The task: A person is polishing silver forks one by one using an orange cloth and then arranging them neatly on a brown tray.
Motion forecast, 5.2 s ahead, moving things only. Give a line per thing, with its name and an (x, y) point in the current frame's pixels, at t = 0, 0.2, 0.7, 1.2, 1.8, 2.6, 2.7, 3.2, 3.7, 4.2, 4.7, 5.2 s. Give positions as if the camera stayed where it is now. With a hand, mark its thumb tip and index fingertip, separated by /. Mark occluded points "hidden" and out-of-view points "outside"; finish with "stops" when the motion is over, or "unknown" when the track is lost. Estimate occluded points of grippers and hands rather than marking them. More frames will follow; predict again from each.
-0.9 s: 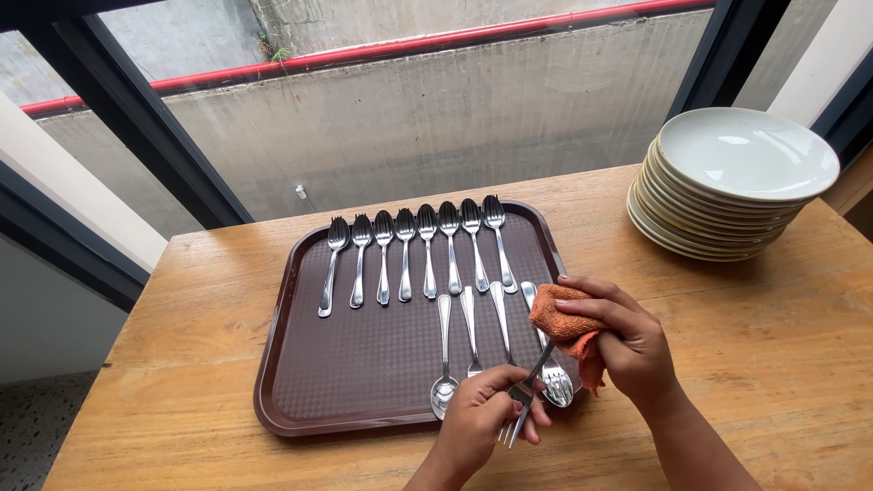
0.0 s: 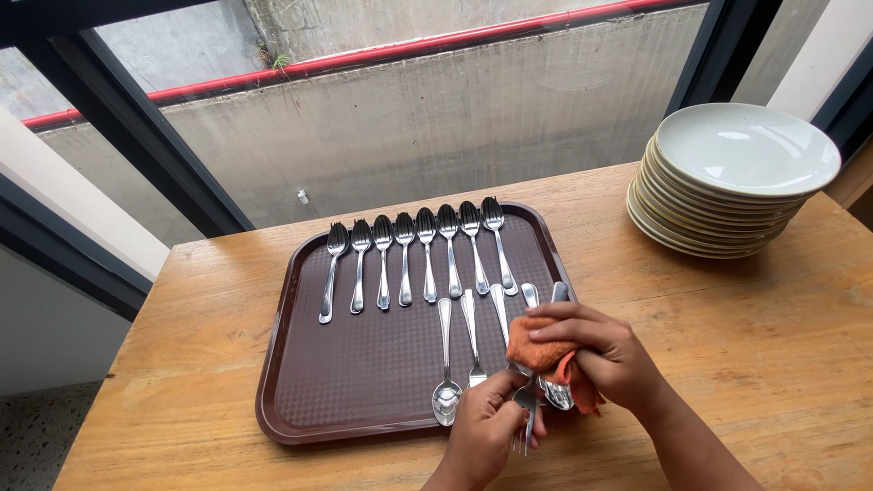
silver fork: (539, 371) (537, 371) (540, 366) (543, 371) (542, 373) (566, 356) (571, 361) (529, 337) (544, 349) (532, 344) (538, 348) (544, 355)
orange cloth: (551, 356) (554, 348) (566, 332) (554, 363) (586, 309) (627, 287) (624, 286) (619, 304) (558, 330) (536, 368) (547, 357) (566, 329)
left hand: (521, 409)/(541, 405) (520, 408)/(542, 400) (517, 414)/(541, 403) (521, 415)/(544, 416) (521, 416)/(544, 405) (558, 407)/(552, 392) (563, 412)/(566, 414) (521, 381)/(537, 388) (531, 395)/(553, 394) (505, 372)/(520, 403) (521, 384)/(538, 402) (530, 388)/(549, 406)
right hand: (582, 353)/(535, 341) (585, 348)/(540, 332) (598, 336)/(556, 320) (590, 361)/(542, 356) (617, 312)/(578, 285) (598, 292)/(583, 289) (600, 292)/(582, 286) (628, 289)/(613, 257) (584, 327)/(543, 314) (560, 359)/(523, 361) (575, 352)/(535, 347) (593, 334)/(554, 317)

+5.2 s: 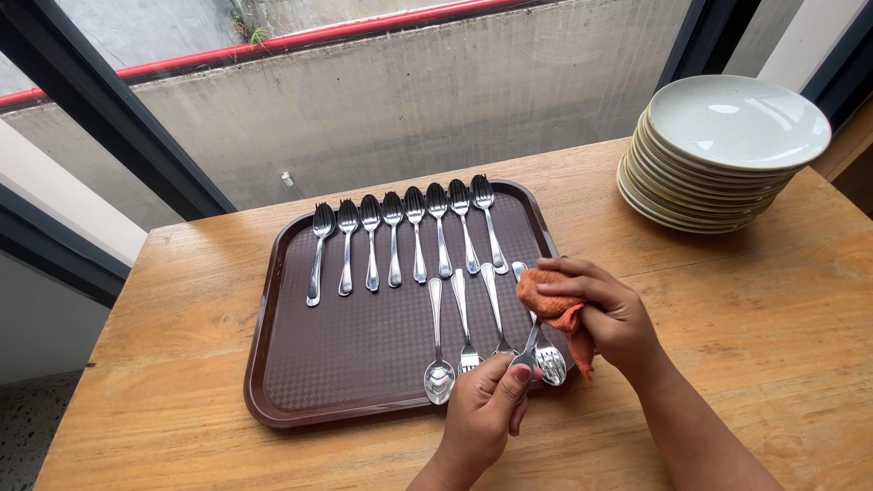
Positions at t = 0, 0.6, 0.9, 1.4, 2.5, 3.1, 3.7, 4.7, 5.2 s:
orange cloth: (557, 307) (554, 325) (564, 301) (565, 303) (547, 344) (548, 340) (561, 306) (560, 316) (536, 348)
left hand: (522, 366)/(540, 383) (518, 365)/(537, 383) (520, 367)/(539, 386) (523, 367)/(540, 385) (524, 366)/(538, 385) (524, 366)/(539, 386) (526, 369)/(542, 386) (542, 385)/(520, 405) (522, 367)/(528, 384)
right hand: (584, 311)/(545, 294) (581, 323)/(540, 313) (593, 300)/(553, 288) (596, 301)/(556, 290) (575, 337)/(528, 331) (578, 336)/(532, 329) (591, 305)/(550, 292) (592, 317)/(548, 304) (571, 343)/(523, 340)

